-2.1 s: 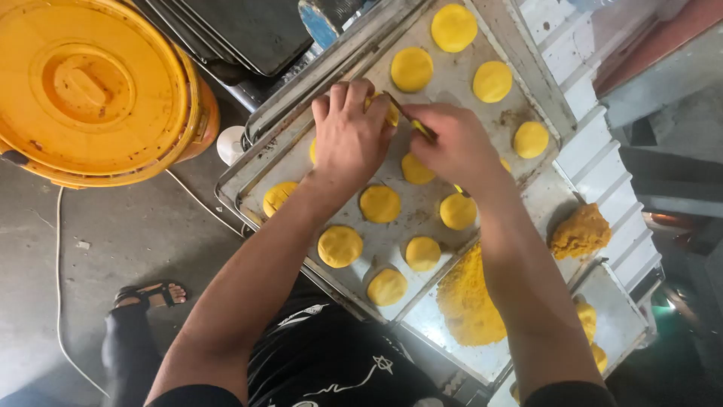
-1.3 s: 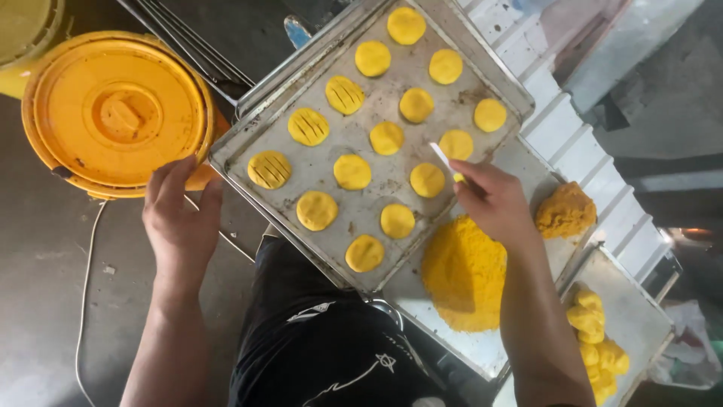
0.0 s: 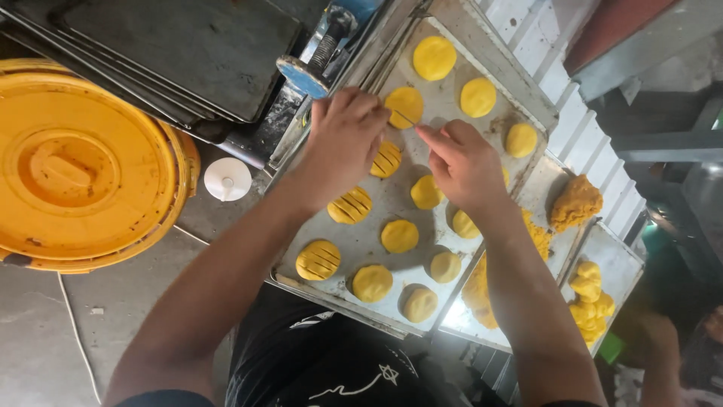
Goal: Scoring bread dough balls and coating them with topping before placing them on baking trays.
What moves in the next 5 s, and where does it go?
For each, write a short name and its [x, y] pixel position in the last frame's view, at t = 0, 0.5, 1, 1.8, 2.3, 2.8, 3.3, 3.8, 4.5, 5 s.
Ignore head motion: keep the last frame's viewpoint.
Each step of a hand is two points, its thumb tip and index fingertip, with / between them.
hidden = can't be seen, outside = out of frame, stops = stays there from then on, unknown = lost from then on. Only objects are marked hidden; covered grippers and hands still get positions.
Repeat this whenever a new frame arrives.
small knife with yellow handle: [412, 123] [408, 125] [424, 134] [433, 126] [438, 127] [422, 100] [458, 93] [445, 68] [456, 62] [464, 78]
left hand: [378, 138]/[387, 115] [380, 121]/[403, 93] [381, 109]/[400, 92] [384, 104]/[394, 98] [384, 109]/[395, 97] [394, 109]/[389, 96] [390, 105]/[404, 86] [412, 71]/[430, 38] [409, 66]/[426, 41] [407, 68]/[421, 45]
right hand: [435, 149]/[420, 128] [433, 150]/[415, 129] [444, 159]/[429, 141] [457, 150]/[442, 130] [462, 152]/[448, 134] [445, 123]/[431, 103] [482, 121]/[470, 100] [466, 93]/[454, 73] [480, 87]/[465, 68] [486, 98]/[472, 83]

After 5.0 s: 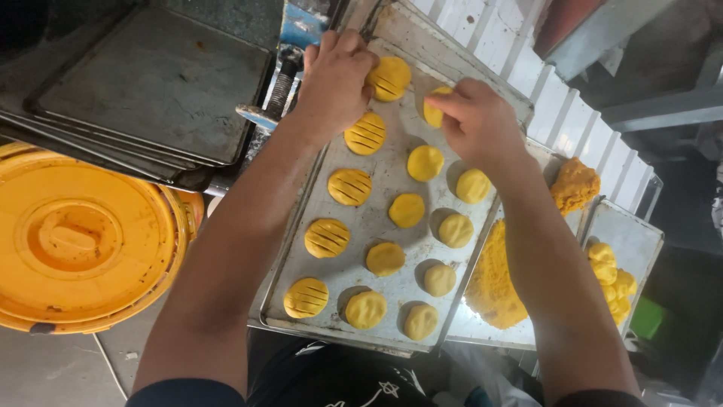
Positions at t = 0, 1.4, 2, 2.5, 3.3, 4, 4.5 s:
small knife with yellow handle: [421, 96] [458, 73] [459, 110] [452, 112] [461, 112] [457, 101] [478, 101]
left hand: [367, 93]/[376, 68] [372, 95]/[389, 58] [425, 107]/[440, 85] [428, 109]/[440, 94] [425, 110]/[442, 92] [423, 113]/[443, 91] [437, 106]/[449, 75]
right hand: [447, 113]/[429, 101] [484, 95]/[471, 78] [482, 134]/[468, 118] [473, 138]/[458, 119] [482, 134]/[467, 118] [473, 123]/[462, 107] [492, 121]/[485, 104]

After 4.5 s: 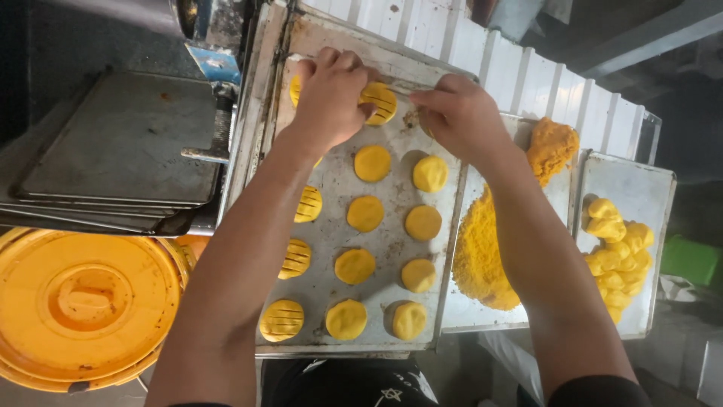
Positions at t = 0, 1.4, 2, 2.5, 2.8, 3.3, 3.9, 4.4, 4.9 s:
small knife with yellow handle: [406, 96] [465, 134] [476, 148] [472, 135] [475, 132] [483, 137] [460, 112] [480, 133] [480, 187]
left hand: [371, 110]/[374, 78] [435, 142]/[446, 115] [437, 142]/[445, 123] [431, 142]/[444, 120] [436, 147]/[449, 114] [436, 139]/[439, 119] [446, 133]/[446, 103] [440, 133]/[445, 114] [410, 180]/[422, 152]
right hand: [426, 112]/[412, 98] [486, 153]/[471, 137] [501, 169]/[486, 154] [495, 152]/[477, 138] [498, 150]/[482, 135] [507, 154]/[492, 141] [482, 129]/[466, 115] [505, 147]/[489, 136] [501, 209]/[490, 195]

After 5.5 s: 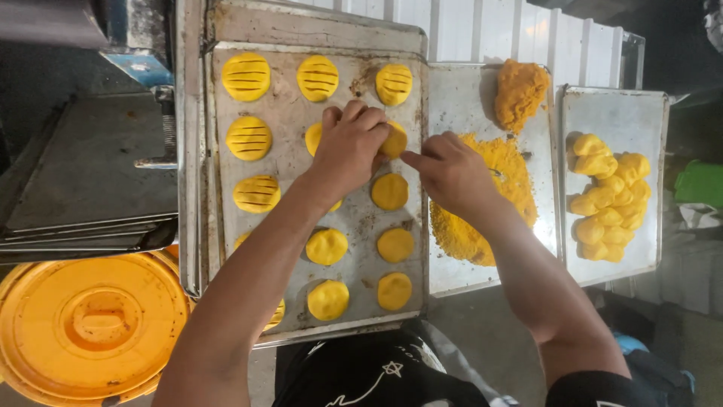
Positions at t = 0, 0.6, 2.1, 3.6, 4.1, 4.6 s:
small knife with yellow handle: [396, 155] [418, 155] [400, 129] [405, 217] [402, 208] [407, 205]
left hand: [383, 162]/[388, 135] [381, 159]/[389, 133] [388, 151]/[388, 123] [390, 219]/[394, 203] [388, 221]/[394, 195] [394, 222]/[394, 185]
right hand: [424, 170]/[403, 158] [447, 166]/[424, 157] [424, 143]/[406, 133] [432, 232]/[412, 220] [424, 219]/[408, 212] [430, 221]/[412, 208]

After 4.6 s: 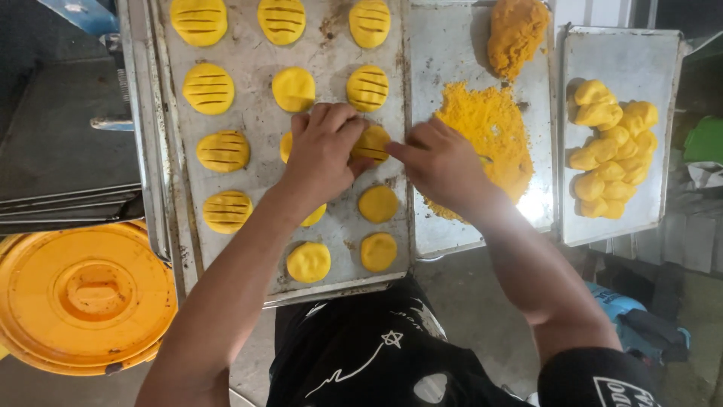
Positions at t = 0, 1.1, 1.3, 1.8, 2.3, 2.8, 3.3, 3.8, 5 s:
small knife with yellow handle: [383, 147] [422, 127] [382, 123] [306, 88] [383, 95] [305, 97] [288, 92] [287, 85] [287, 62]
left hand: [372, 167]/[369, 127] [339, 131]/[335, 87] [252, 102]/[237, 55] [286, 98]/[281, 54] [318, 128]/[308, 74] [275, 105]/[276, 68] [274, 104]/[276, 72] [273, 103]/[277, 72] [285, 104]/[272, 62]
right hand: [409, 163]/[388, 149] [450, 147]/[433, 135] [412, 141]/[388, 126] [345, 100]/[309, 86] [414, 113]/[392, 99] [341, 113]/[311, 100] [322, 110]/[293, 96] [322, 100]/[292, 88] [318, 78]/[294, 65]

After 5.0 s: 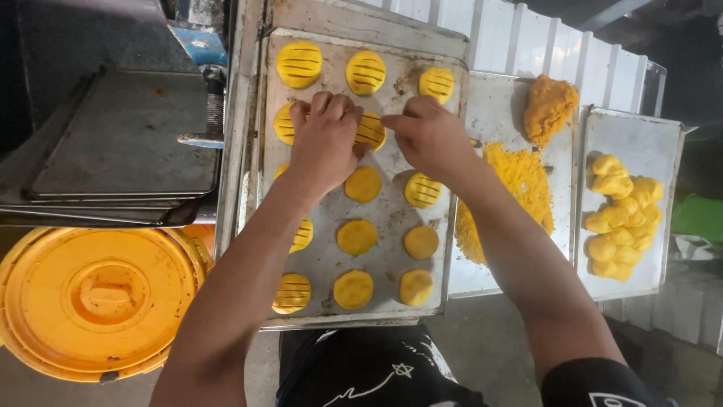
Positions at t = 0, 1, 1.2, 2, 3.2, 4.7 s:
small knife with yellow handle: [377, 119] [384, 205] [375, 204] [379, 199] [393, 187] [423, 291]
left hand: [364, 151]/[363, 115] [350, 207]/[359, 178] [353, 209]/[360, 182] [358, 209]/[361, 180] [361, 204]/[361, 181] [344, 285]/[347, 257]
right hand: [401, 136]/[384, 123] [412, 225]/[390, 209] [402, 223]/[379, 206] [406, 218]/[384, 201] [416, 206]/[402, 191] [447, 304]/[430, 296]

